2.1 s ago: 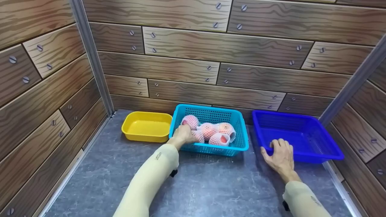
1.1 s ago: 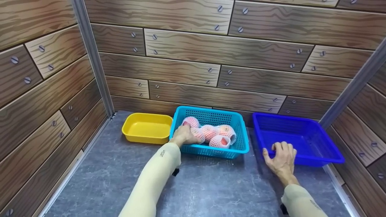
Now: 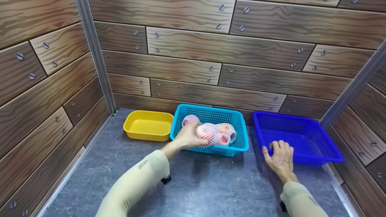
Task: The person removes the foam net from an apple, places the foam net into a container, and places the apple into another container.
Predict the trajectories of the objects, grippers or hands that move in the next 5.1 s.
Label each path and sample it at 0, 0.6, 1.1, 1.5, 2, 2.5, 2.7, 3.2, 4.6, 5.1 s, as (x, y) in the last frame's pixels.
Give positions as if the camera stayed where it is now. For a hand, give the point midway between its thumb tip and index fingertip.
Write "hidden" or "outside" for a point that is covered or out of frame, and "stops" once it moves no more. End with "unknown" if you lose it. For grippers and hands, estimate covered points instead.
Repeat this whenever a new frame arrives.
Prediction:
red-yellow apple: (206, 133) (206, 152) (204, 170) (206, 174) (206, 178) (205, 179) (205, 179) (205, 179) (211, 164) (214, 166)
white foam net: (206, 133) (207, 152) (205, 170) (207, 175) (206, 178) (206, 179) (206, 179) (206, 179) (212, 164) (214, 166)
left hand: (212, 136) (213, 153) (210, 172) (211, 176) (211, 179) (211, 181) (210, 181) (211, 181) (218, 167) (221, 169)
right hand: (271, 150) (271, 150) (271, 150) (271, 150) (272, 151) (268, 149) (264, 149) (244, 158) (229, 167) (228, 167)

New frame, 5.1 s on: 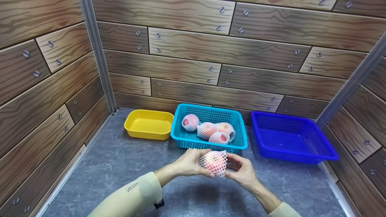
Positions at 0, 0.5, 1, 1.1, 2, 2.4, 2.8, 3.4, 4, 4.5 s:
red-yellow apple: (214, 163) (220, 164) (224, 165) (224, 165) (233, 164) (232, 165) (231, 165) (231, 166) (231, 167) (232, 169)
white foam net: (214, 163) (216, 163) (215, 163) (215, 163) (211, 161) (198, 145) (182, 128) (165, 119) (155, 117) (156, 121)
left hand: (221, 166) (223, 165) (224, 165) (224, 165) (213, 158) (199, 144) (182, 130) (165, 121) (154, 121) (154, 125)

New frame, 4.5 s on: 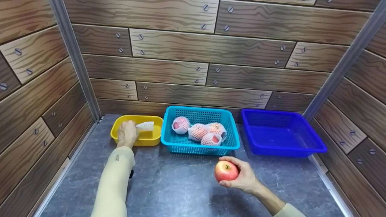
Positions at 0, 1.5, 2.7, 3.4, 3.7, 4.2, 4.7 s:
red-yellow apple: (226, 171) (229, 171) (235, 164) (245, 151) (255, 140) (264, 130) (264, 130)
white foam net: (145, 127) (151, 133) (146, 134) stops
left hand: (143, 131) (153, 133) (188, 143) (190, 146) stops
right hand: (225, 171) (227, 170) (232, 161) (242, 149) (253, 139) (262, 129) (265, 131)

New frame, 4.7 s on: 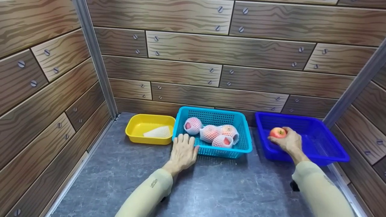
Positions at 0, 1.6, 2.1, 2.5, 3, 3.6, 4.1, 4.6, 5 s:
red-yellow apple: (278, 134) (271, 141) stops
left hand: (201, 146) (200, 146) (201, 146) (201, 147) (201, 146) (201, 147) (201, 146) (200, 146) (200, 139)
right hand: (279, 135) (277, 144) (278, 139) (271, 134) (256, 135) (251, 144) (270, 147) (274, 149) (274, 149)

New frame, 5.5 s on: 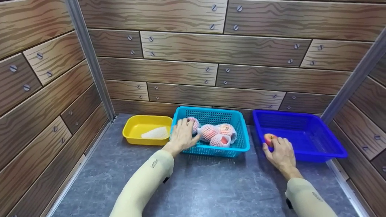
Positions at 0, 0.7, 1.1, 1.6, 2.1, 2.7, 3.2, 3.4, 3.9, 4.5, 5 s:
red-yellow apple: (207, 133) (207, 133) (207, 133) (210, 132) (210, 128) (207, 119) (209, 121) (212, 129) (211, 155) (210, 176) (210, 183)
white foam net: (207, 133) (207, 133) (207, 133) (210, 132) (211, 128) (208, 119) (211, 121) (214, 129) (213, 155) (212, 176) (213, 183)
left hand: (203, 129) (211, 128) (213, 131) (213, 134) (213, 131) (212, 123) (216, 124) (218, 132) (218, 156) (215, 177) (216, 183)

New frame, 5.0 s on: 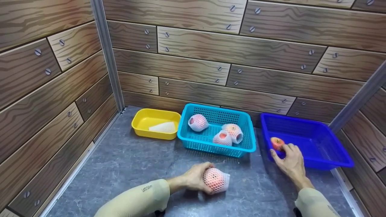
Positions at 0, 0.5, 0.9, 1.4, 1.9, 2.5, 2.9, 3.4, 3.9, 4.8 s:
red-yellow apple: (214, 180) (214, 180) (214, 180) (216, 176) (217, 169) (221, 169) (224, 171) (229, 172) (235, 173) (240, 170)
white foam net: (217, 180) (217, 181) (216, 181) (218, 176) (220, 169) (223, 170) (224, 171) (225, 171) (227, 170) (215, 164)
left hand: (219, 181) (219, 182) (219, 183) (220, 178) (224, 171) (227, 173) (231, 173) (231, 173) (224, 169) (210, 158)
right hand: (279, 153) (279, 154) (260, 162) (238, 176) (236, 173) (236, 173) (233, 173) (232, 175) (234, 173) (238, 169)

